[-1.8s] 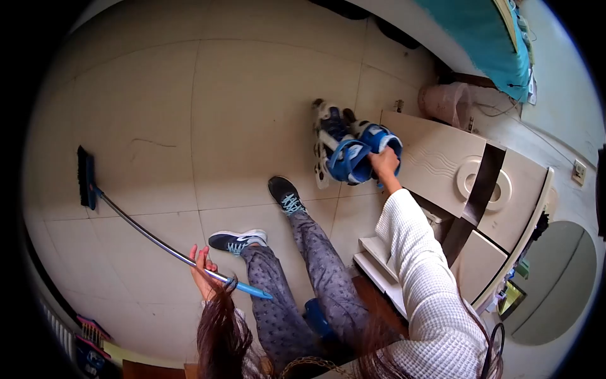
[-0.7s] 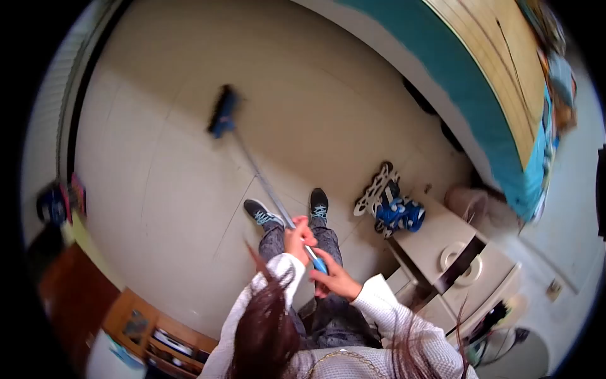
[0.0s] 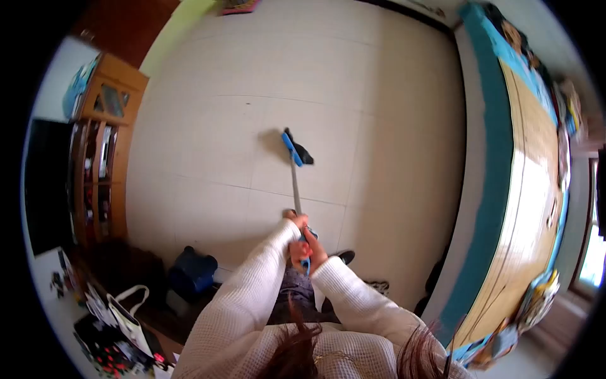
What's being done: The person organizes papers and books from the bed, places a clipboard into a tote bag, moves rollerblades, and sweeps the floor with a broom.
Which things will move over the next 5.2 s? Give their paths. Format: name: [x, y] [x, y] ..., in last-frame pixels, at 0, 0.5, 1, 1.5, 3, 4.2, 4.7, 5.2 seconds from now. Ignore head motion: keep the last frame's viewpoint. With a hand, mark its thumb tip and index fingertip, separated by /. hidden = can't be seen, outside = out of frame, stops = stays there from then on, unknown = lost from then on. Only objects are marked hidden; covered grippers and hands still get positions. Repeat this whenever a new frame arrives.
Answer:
blue broom with metal handle: [295, 188] [202, 216] [172, 197] [147, 211] [118, 221] [116, 261] [96, 209] [105, 247]
left hand: [305, 218]/[301, 221] [250, 225]/[252, 231] [197, 175]/[199, 176] [164, 176]/[169, 176] [126, 193]/[132, 192] [120, 235]/[123, 235] [103, 197]/[105, 197] [108, 219]/[109, 220]
right hand: [308, 225]/[308, 245] [235, 251]/[240, 257] [168, 185]/[168, 182] [144, 186]/[144, 183] [104, 213]/[103, 212] [104, 240]/[104, 239] [91, 215]/[93, 216] [95, 226]/[94, 224]

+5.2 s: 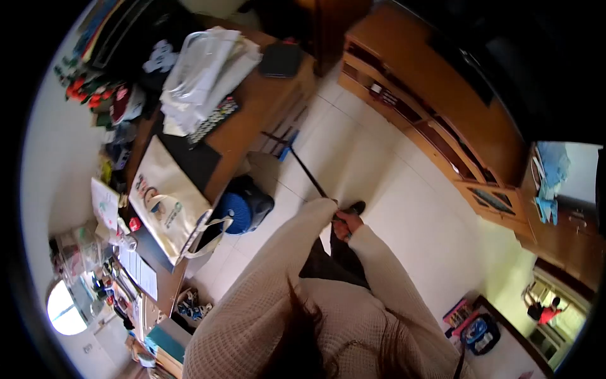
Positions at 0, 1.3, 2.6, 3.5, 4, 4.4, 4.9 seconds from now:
blue broom with metal handle: [307, 172] [429, 145] [471, 227] [489, 256] [507, 258] [459, 271] [473, 293]
left hand: [342, 214]/[339, 217] [428, 183]/[424, 188] [461, 256]/[459, 257] [477, 266]/[475, 265] [494, 251]/[494, 249] [460, 266]/[457, 259] [462, 278]/[460, 273]
right hand: [341, 213]/[344, 224] [432, 180]/[430, 181] [454, 264]/[454, 265] [496, 263]/[497, 264] [509, 251]/[508, 251] [475, 252]/[474, 252] [475, 283]/[474, 280]

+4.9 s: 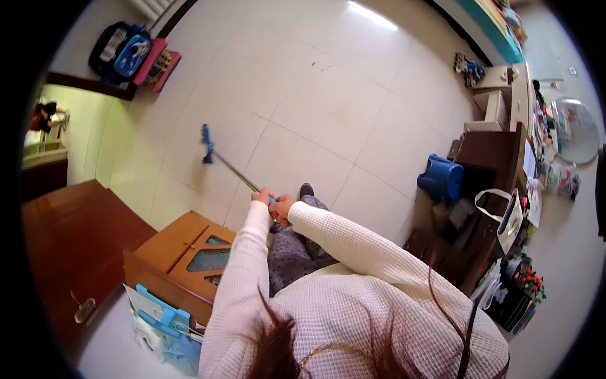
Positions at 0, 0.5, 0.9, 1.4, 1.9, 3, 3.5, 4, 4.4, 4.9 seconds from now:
blue broom with metal handle: [236, 171] [391, 172] [305, 125] [284, 84] [377, 87] [333, 32] [258, 19] [315, 4] outside outside
left hand: [266, 189]/[271, 193] [387, 199]/[383, 205] [304, 152]/[303, 161] [304, 128]/[303, 131] [372, 117]/[370, 126] [337, 53]/[336, 59] [289, 42]/[288, 44] [331, 19]/[332, 28] outside outside
right hand: [269, 208]/[271, 210] [366, 211]/[370, 212] [281, 170]/[296, 168] [298, 131]/[299, 129] [368, 102]/[373, 109] [322, 50]/[329, 54] [290, 25]/[290, 26] [325, 15]/[333, 15] outside outside

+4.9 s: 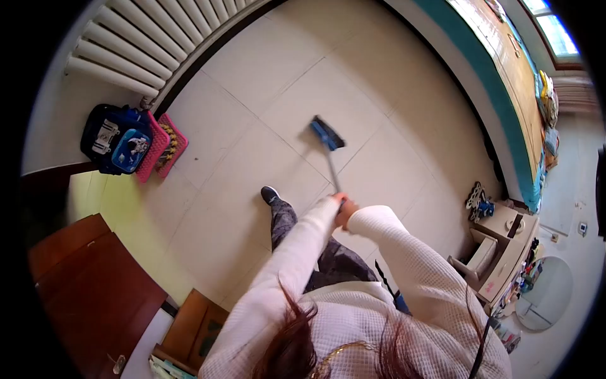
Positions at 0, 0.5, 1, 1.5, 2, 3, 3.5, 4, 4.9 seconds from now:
blue broom with metal handle: [332, 170] [209, 189] [207, 154] [178, 99] [171, 169] [108, 246] [131, 229] [113, 217] [134, 256]
left hand: [347, 195]/[347, 203] [248, 202]/[252, 207] [239, 158]/[244, 166] [202, 101]/[203, 108] [205, 152]/[209, 154] [121, 229]/[123, 230] [125, 195]/[122, 193] [109, 191]/[109, 189] [124, 231]/[125, 231]
right hand: [337, 225]/[345, 210] [242, 224]/[247, 221] [233, 184]/[244, 172] [194, 127]/[200, 110] [210, 164]/[204, 155] [116, 248]/[120, 244] [111, 196]/[112, 191] [101, 197]/[102, 194] [118, 243]/[120, 242]

